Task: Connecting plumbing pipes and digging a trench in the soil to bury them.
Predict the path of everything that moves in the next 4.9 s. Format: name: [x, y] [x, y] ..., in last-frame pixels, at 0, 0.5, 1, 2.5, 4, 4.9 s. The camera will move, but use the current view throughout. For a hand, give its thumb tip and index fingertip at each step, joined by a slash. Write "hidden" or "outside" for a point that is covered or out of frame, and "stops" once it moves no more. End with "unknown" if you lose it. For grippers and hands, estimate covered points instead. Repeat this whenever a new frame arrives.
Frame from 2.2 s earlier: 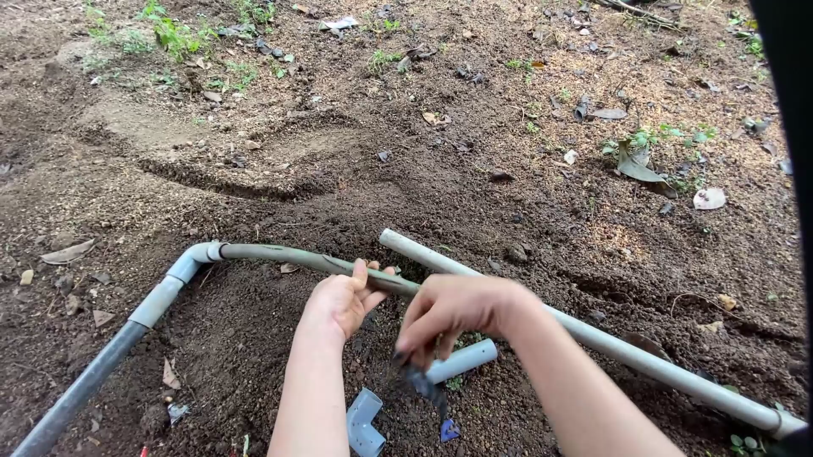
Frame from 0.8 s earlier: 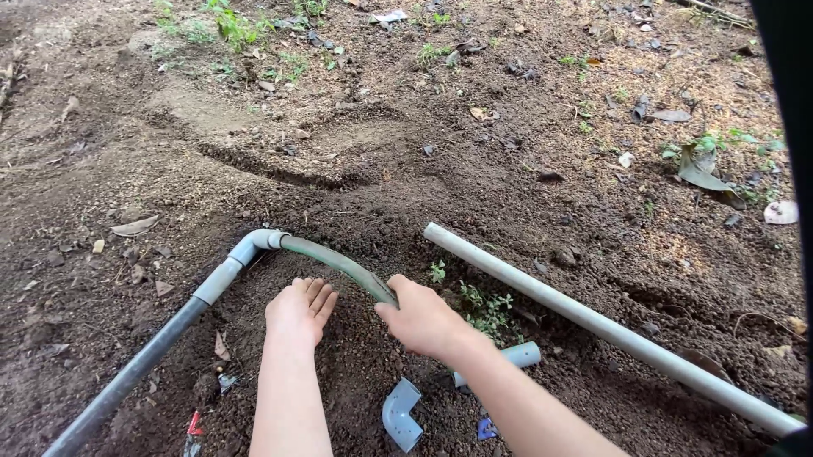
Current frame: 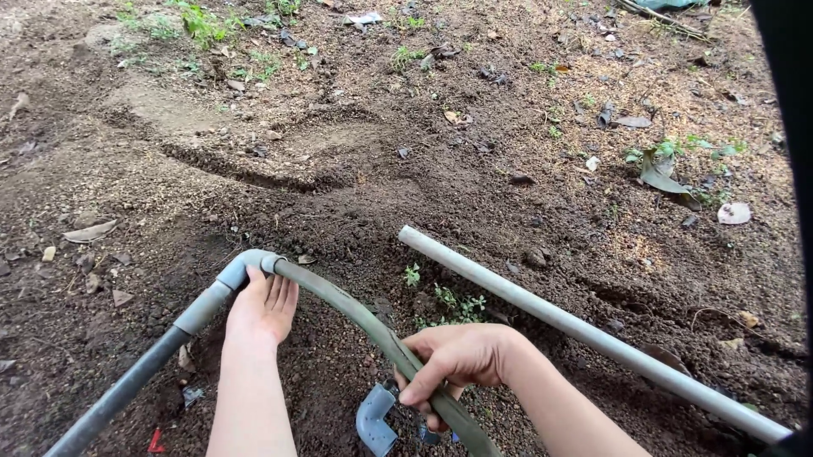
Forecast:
curved green hose piece: [391, 345] [381, 305] [447, 342] [411, 307] [436, 329] [380, 281]
dark pipe with grey elbow fitting: [175, 338] [209, 342] [216, 318] [222, 340] [225, 324] [189, 300]
black rubber strip: [429, 429] [403, 377] [380, 331] hidden [449, 305] [422, 344]
left hand: [252, 261]/[279, 270] [296, 251]/[306, 267] [332, 241]/[335, 251] [296, 229]/[297, 226] [312, 241]/[317, 240] [344, 249]/[362, 258]
right hand: [406, 404]/[407, 388] [380, 324]/[388, 308] [392, 291]/[384, 303] [382, 302]/[385, 271] [473, 304]/[469, 320] [420, 254]/[416, 259]

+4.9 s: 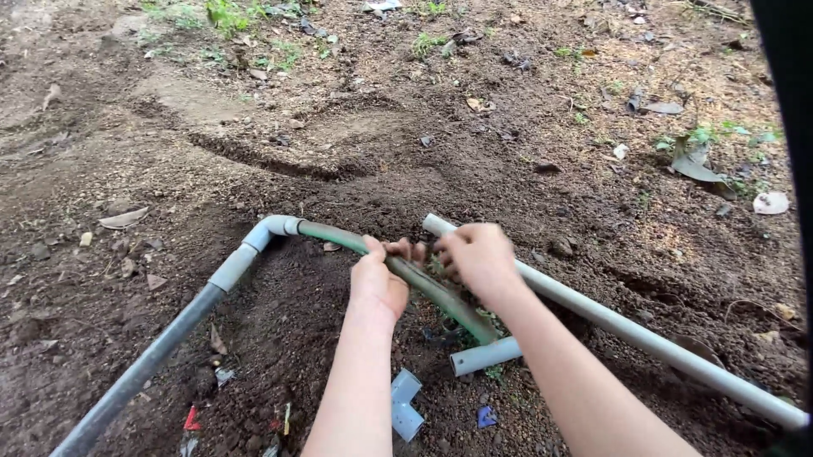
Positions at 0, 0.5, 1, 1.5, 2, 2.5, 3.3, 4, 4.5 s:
curved green hose piece: [404, 268] [387, 251] [379, 245] [376, 239] stops
long light grey PVC pipe: [612, 324] [663, 319] [733, 431] [736, 427] [781, 427] [786, 433] [715, 455] stops
left hand: [369, 236]/[387, 245] [348, 230]/[368, 232] [349, 228]/[369, 227] stops
right hand: [446, 241]/[441, 247] [546, 283]/[546, 264] [637, 416]/[601, 428] [632, 401]/[593, 410] [552, 324]/[552, 340] [552, 321]/[550, 341] [533, 351]/[534, 353] [532, 364]/[559, 355] [531, 349]/[541, 355]

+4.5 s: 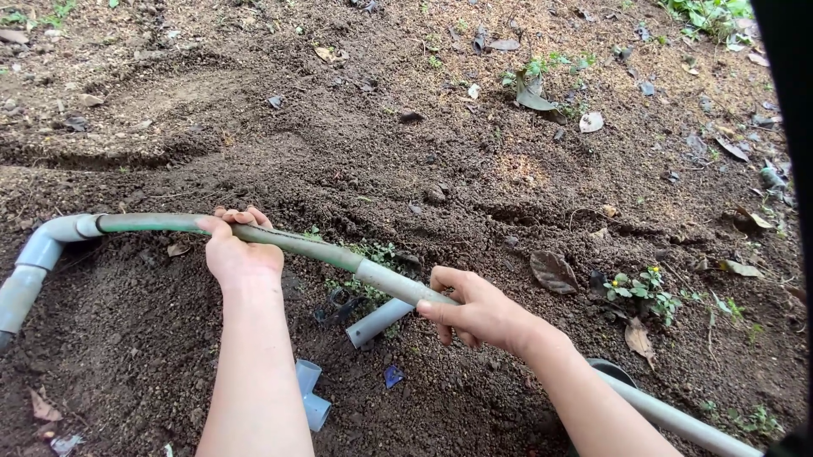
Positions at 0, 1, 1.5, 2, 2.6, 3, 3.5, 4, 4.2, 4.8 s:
curved green hose piece: [239, 230] [237, 229] [235, 226] [225, 227] [233, 230] [227, 226] [228, 227] [238, 236] [255, 240] [238, 246]
long light grey PVC pipe: [568, 368] [536, 334] [527, 316] [536, 309] [538, 320] [542, 278] [540, 260] [538, 249] [540, 251] [518, 304]
left hand: [196, 221]/[219, 215] [205, 223]/[226, 218] [208, 219]/[229, 213] [173, 218]/[195, 214] [192, 210]/[215, 219] [179, 209]/[204, 216] [180, 212]/[209, 219] [193, 223]/[221, 227] [223, 233]/[249, 233] [159, 229]/[189, 232]
right hand: [418, 308]/[430, 309] [373, 293]/[376, 266] [378, 284]/[371, 281] [400, 286]/[427, 281] [415, 302]/[420, 291] [423, 267]/[421, 262] [426, 257]/[422, 251] [419, 253]/[422, 242] [382, 252]/[386, 251] [346, 281]/[365, 276]

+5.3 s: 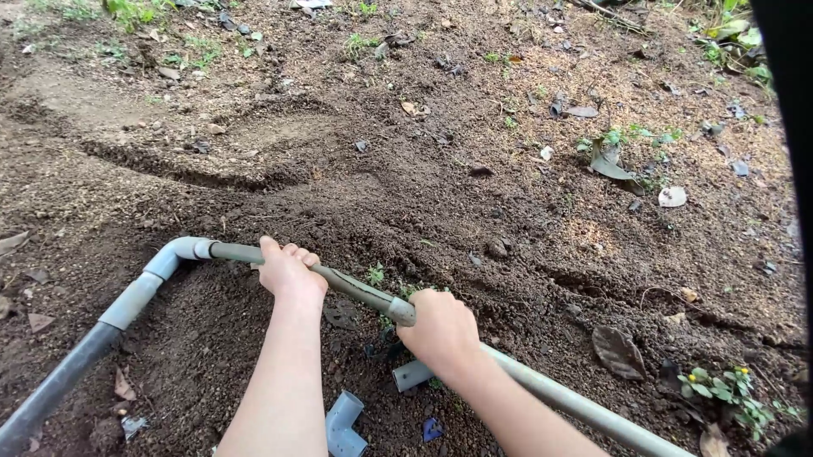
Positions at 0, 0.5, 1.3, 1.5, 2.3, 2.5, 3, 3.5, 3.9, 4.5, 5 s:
curved green hose piece: [311, 267] [311, 275] [293, 258] [297, 263] [290, 263] [286, 261] [241, 242] [237, 238] [246, 244] [246, 257] [248, 253]
dark pipe with grey elbow fitting: [109, 326] [109, 326] [109, 326] [109, 326] [109, 326] [109, 326] [26, 314] [7, 316] [22, 313] [54, 309] [47, 309]
long light grey PVC pipe: [559, 394] [541, 405] [583, 382] [600, 394] [600, 379] [598, 373] [544, 375] [532, 367] [538, 379] [524, 397] [541, 377]
left hand: [265, 238]/[278, 254] [274, 239]/[282, 259] [239, 230]/[256, 240] [239, 235]/[266, 247] [235, 236]/[257, 249] [229, 235]/[245, 244] [215, 239]/[229, 226] [248, 229]/[223, 231] [255, 240]/[218, 251] [208, 245]/[242, 252] [211, 239]/[240, 241]
right hand: [402, 326]/[413, 316] [393, 341]/[407, 329] [412, 332]/[432, 329] [429, 338]/[464, 335] [473, 342]/[471, 338] [467, 334]/[465, 332] [402, 323]/[410, 323] [384, 319]/[395, 314] [378, 321]/[388, 309] [382, 331]/[380, 339] [377, 340]/[394, 324]

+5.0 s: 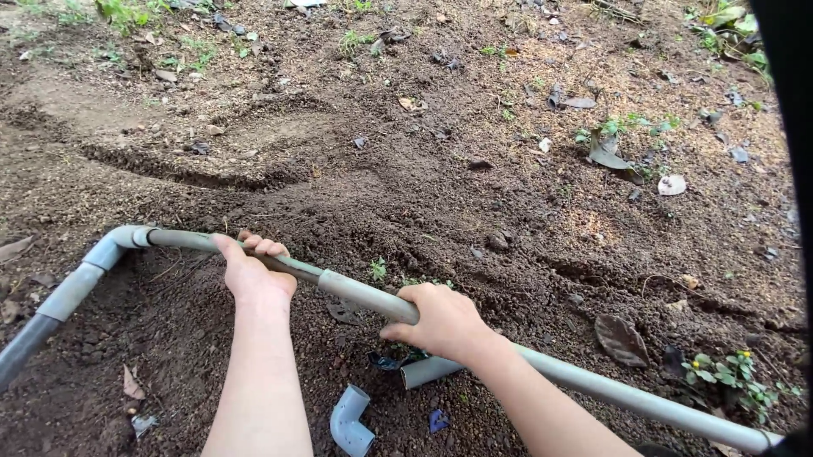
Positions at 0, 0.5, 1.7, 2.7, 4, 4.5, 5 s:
curved green hose piece: [252, 251] [254, 249] [262, 249] [263, 250] [255, 259] [268, 264] [271, 266]
dark pipe with grey elbow fitting: [58, 307] [61, 305] [98, 275] [94, 286] [65, 307] [76, 314] [84, 306]
long light grey PVC pipe: [546, 364] [546, 364] [573, 374] [581, 368] [524, 397] [527, 421] [549, 409]
short grey PVC pipe piece: [437, 367] [437, 367] [437, 367] [429, 392] outside stops
left hand: [215, 238]/[244, 239] [219, 235]/[253, 235] [244, 232]/[272, 244] [265, 218]/[267, 247] [287, 247]/[277, 265] [301, 248]/[285, 270] [297, 255]/[285, 272]
right hand: [382, 332]/[399, 317] [388, 329]/[403, 312] [382, 319]/[403, 366] [392, 321]/[417, 369] [410, 349]/[418, 354] [412, 393]/[435, 392] [425, 359]/[426, 357]

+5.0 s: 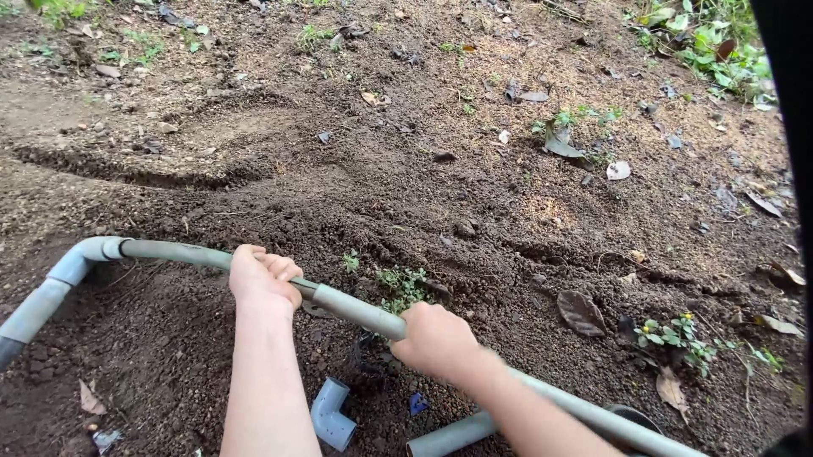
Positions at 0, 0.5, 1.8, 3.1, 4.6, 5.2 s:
curved green hose piece: [239, 263] [223, 245] [249, 282] stops
dark pipe with grey elbow fitting: [30, 315] [29, 286] [10, 329] stops
long light grey PVC pipe: [521, 381] [586, 357] [447, 217] [554, 188] [542, 311] [530, 284]
left hand: [265, 252]/[254, 270] [225, 222]/[220, 239] [271, 175]/[287, 177] [414, 196]/[434, 214] [318, 210]/[312, 231] [300, 229]/[312, 226]
right hand: [402, 346]/[403, 344] [459, 320]/[465, 322] [416, 232]/[431, 224] [505, 58]/[504, 67] [576, 307]/[589, 328] [489, 228]/[518, 268]

